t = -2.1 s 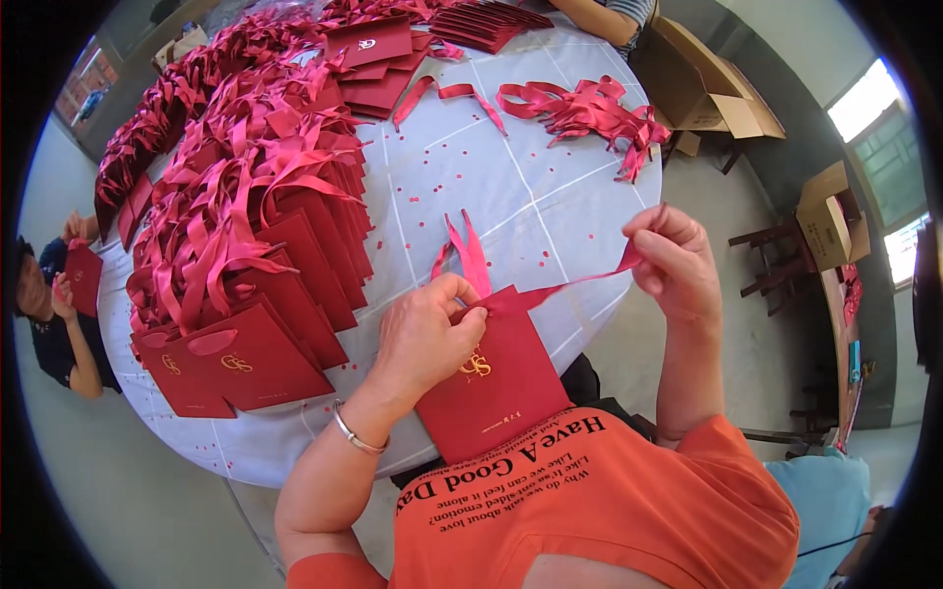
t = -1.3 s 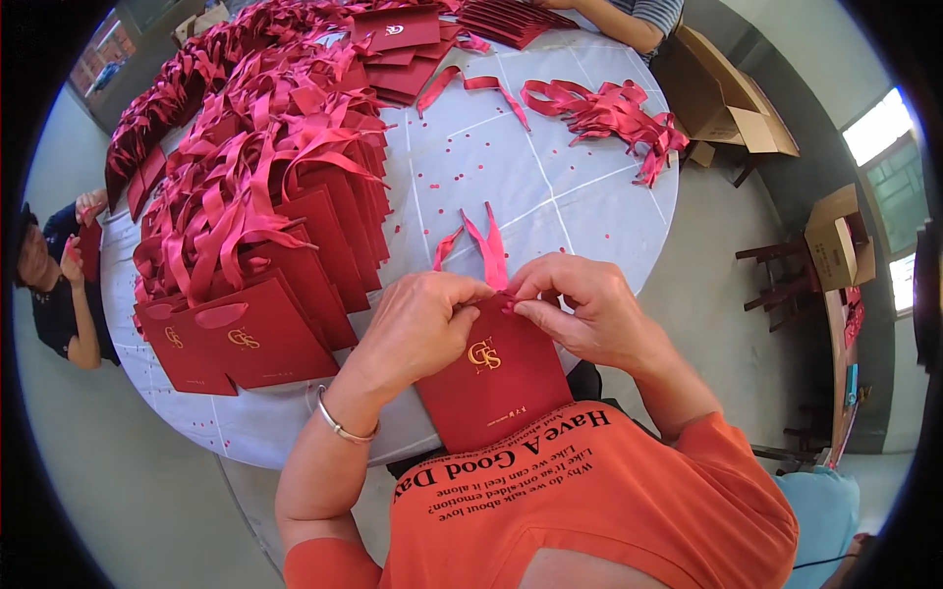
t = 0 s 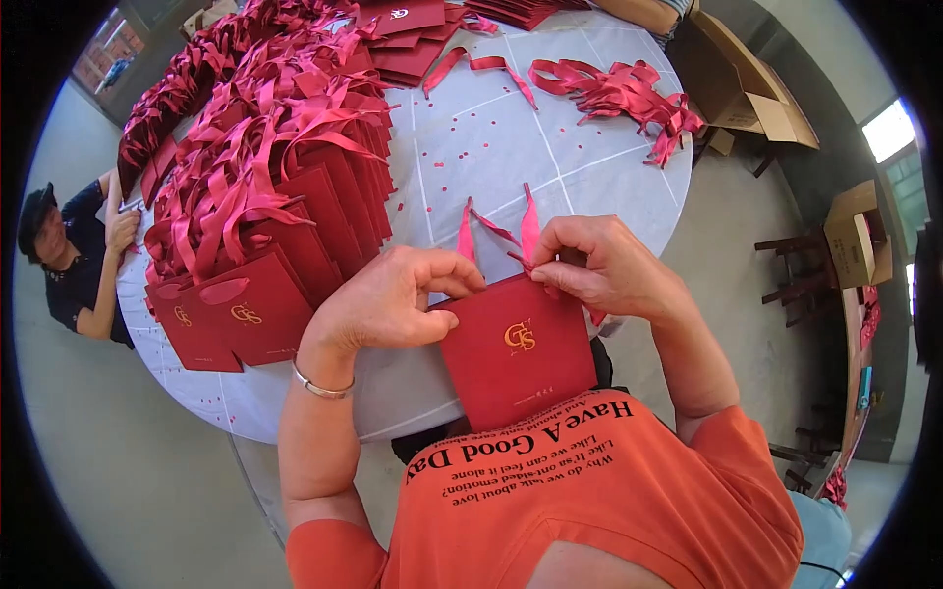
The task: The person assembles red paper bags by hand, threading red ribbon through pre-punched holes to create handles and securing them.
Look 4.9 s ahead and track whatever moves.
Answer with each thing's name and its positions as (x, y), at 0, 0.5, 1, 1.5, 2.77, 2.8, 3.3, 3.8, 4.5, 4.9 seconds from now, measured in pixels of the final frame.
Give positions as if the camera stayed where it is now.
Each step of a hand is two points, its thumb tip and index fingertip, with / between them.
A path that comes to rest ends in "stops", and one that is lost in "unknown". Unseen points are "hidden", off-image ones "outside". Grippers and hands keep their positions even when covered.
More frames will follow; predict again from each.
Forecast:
red satin ribbon: (567, 294) (579, 295) (521, 308) (503, 322) (520, 313) (519, 313) hidden hidden (537, 325) (530, 346)
left hand: (443, 322)/(476, 289) (465, 309)/(487, 281) (471, 305)/(474, 314) (473, 307)/(474, 318) (471, 298)/(478, 306) (471, 298)/(478, 305) (461, 307)/(474, 316) (469, 303)/(484, 311) (464, 331)/(451, 312) (465, 343)/(475, 304)
right hand: (540, 272)/(545, 266) (549, 271)/(553, 270) (534, 313)/(526, 301) (514, 324)/(513, 316) (498, 321)/(499, 313) (497, 320)/(499, 310) (485, 314)/(487, 305) (482, 316)/(488, 303) (478, 323)/(454, 315) (463, 288)/(449, 249)

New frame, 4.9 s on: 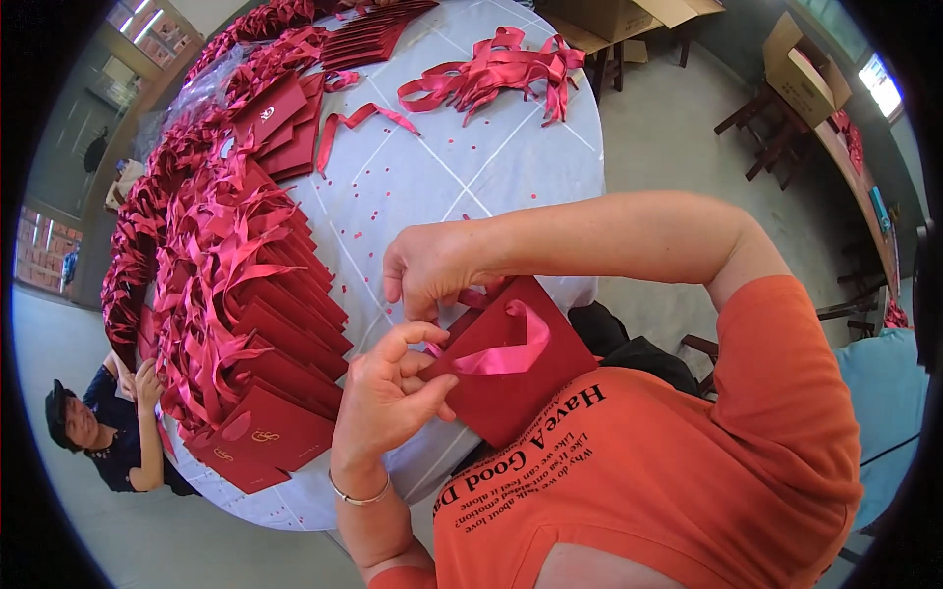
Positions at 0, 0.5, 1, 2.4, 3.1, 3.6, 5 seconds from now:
red satin ribbon: (508, 355) (511, 356) (487, 341) (503, 358) (495, 345) (485, 331) (473, 324)
left hand: (446, 380)/(437, 344) (453, 372)/(458, 355) (458, 368)/(455, 357) (455, 359)/(465, 341) (453, 358)/(466, 353) (456, 364)/(440, 348) (440, 313)/(435, 317)
right hand: (424, 333)/(402, 302) (434, 296)/(424, 280) (511, 327)/(515, 322) (445, 313)/(444, 304) (418, 300)/(431, 297) (410, 267)/(430, 254) (412, 270)/(440, 274)

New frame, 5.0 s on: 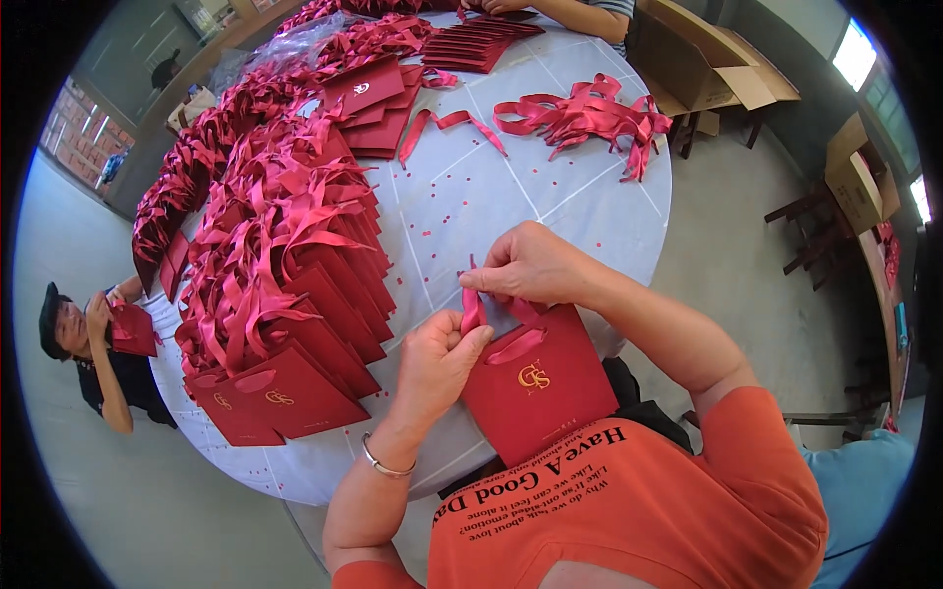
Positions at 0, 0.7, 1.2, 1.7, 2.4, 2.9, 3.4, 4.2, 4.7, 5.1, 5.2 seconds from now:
red paper bag with gold logo: (536, 383) (537, 382) (538, 382) (539, 382) (535, 395) (531, 396) (532, 398) (528, 393) (447, 218) (255, 399) (241, 419)
red satin ribbon: (513, 348) (513, 348) (512, 345) (513, 344) (519, 353) (508, 355) (509, 357) (513, 349) (448, 144) (217, 358) (201, 395)
left hand: (484, 329)/(477, 332) (486, 332)/(478, 330) (482, 328)/(473, 331) (486, 330)/(474, 336) (479, 330)/(482, 327) (465, 315)/(473, 321) (454, 309)/(463, 312) (476, 313)/(473, 302) (427, 321)/(341, 284) (298, 436)/(220, 444) (294, 448)/(233, 456)
right hand: (470, 282)/(494, 293) (484, 257)/(502, 263) (515, 292)/(529, 292) (516, 280)/(531, 280) (525, 309)/(542, 328) (503, 325)/(522, 312) (469, 319)/(487, 315) (540, 341)/(542, 334) (492, 139)/(485, 133) (241, 346)/(251, 322) (214, 381)/(221, 356)

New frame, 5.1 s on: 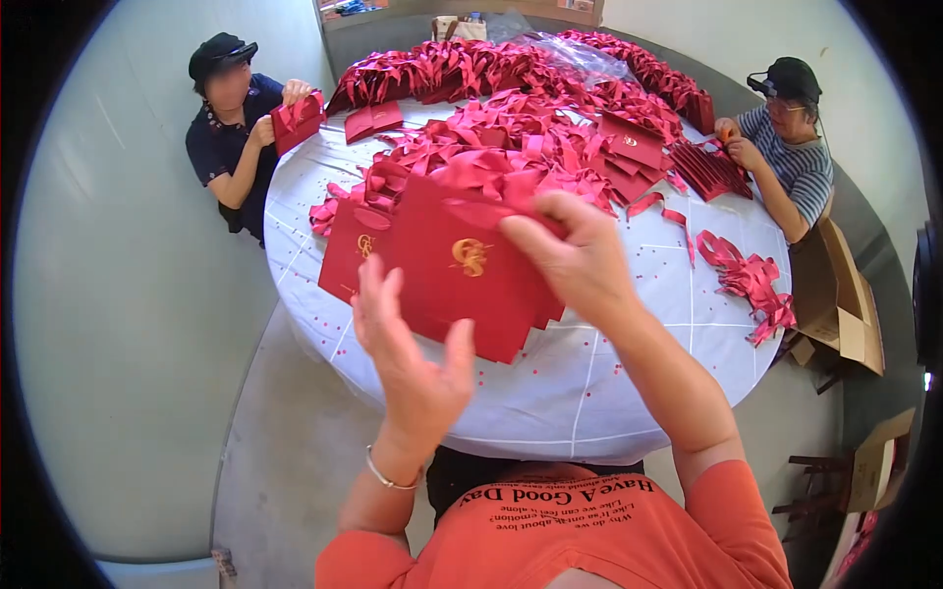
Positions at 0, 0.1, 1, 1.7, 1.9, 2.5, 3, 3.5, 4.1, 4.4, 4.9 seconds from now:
red paper bag with gold logo: (460, 268) (406, 272) (368, 271) stops
red satin ribbon: (474, 214) (414, 221) (371, 235) stops
stack of flat red paper bags: (631, 155) (631, 155) (631, 155) (629, 156) (633, 158) (628, 150) (635, 155) (642, 174) (679, 270) (681, 285) (678, 289)
left hand: (465, 326)/(394, 270) (417, 332)/(349, 290) (379, 325)/(333, 283) (381, 365)/(336, 314) (384, 359)/(343, 307) (376, 356)/(338, 309) (379, 347)/(346, 310) (373, 354)/(337, 313) (590, 414)/(615, 383) (614, 392)/(627, 366) (615, 354)/(614, 336)
right hand: (506, 225)/(518, 219) (440, 224)/(455, 214) (651, 230)/(657, 222) (592, 194)/(629, 150) (619, 194)/(644, 154) (616, 175)/(623, 149) (626, 165)/(628, 142) (635, 188)/(638, 165) (668, 312)/(670, 277) (691, 323)/(705, 288) (705, 281)/(733, 254)

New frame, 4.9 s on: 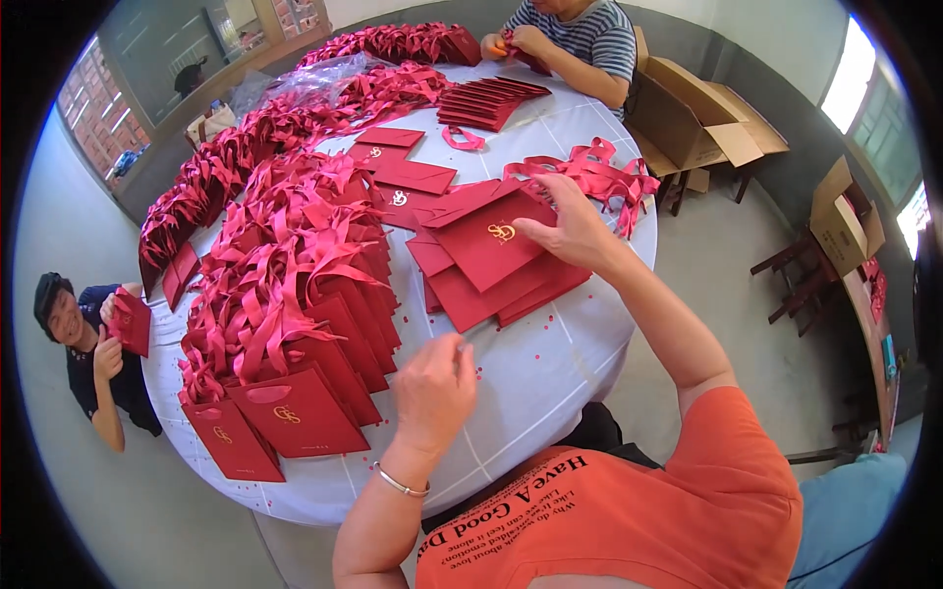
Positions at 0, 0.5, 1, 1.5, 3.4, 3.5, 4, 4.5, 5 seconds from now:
stack of flat red paper bags: (494, 253) (481, 245) (494, 254) (494, 254) (506, 242) (506, 241) (518, 230) (468, 247) (455, 244)
red paper bag with gold logo: (486, 292) (483, 290) (493, 391) (469, 381) (501, 367) (504, 366) (452, 452) (482, 417) (483, 375)
left hand: (469, 362)/(455, 348) (474, 354)/(467, 327) (458, 358)/(437, 302) (455, 365)/(421, 321) (498, 296)/(501, 318) (504, 299)/(504, 322) (520, 344)/(535, 348) (513, 319)/(524, 327) (472, 299)/(484, 300)
right hand: (519, 225)/(535, 174) (489, 288)/(525, 201) (566, 419)/(479, 361) (546, 373)/(519, 335) (529, 237)/(516, 213) (530, 236)/(516, 210) (527, 198)/(490, 187) (473, 224)/(450, 221) (450, 229)/(402, 216)

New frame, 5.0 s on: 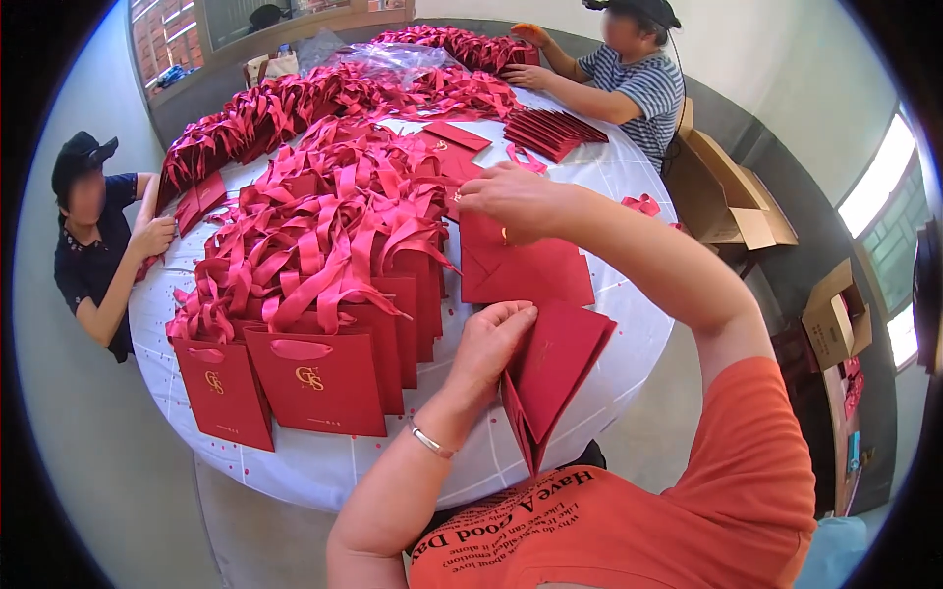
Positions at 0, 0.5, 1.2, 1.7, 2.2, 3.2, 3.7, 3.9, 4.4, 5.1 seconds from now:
red paper bag with gold logo: (553, 375) (570, 362) (563, 356) (554, 358) (559, 393) (520, 419) (524, 423) (506, 425) (520, 420) (522, 432)
red satin ribbon: hidden hidden hidden hidden (602, 225) (571, 217) (610, 242) (604, 273) (607, 286) (607, 321)
left hand: (531, 307)/(538, 311) (526, 317)/(523, 292) (530, 327)/(529, 277) (522, 337)/(502, 313) (563, 361)/(572, 340) (542, 377)/(513, 360) (546, 379)/(521, 366) (532, 377)/(502, 369) (548, 374)/(521, 365) (536, 380)/(520, 380)
right hand: (515, 238)/(472, 212) (637, 295)/(604, 297) (602, 348)/(608, 323) (594, 341)/(602, 327) (575, 363)/(581, 346) (571, 163)/(569, 174) (636, 258)/(635, 261) (638, 294)/(632, 291) (621, 336)/(621, 319) (562, 377)/(560, 371)

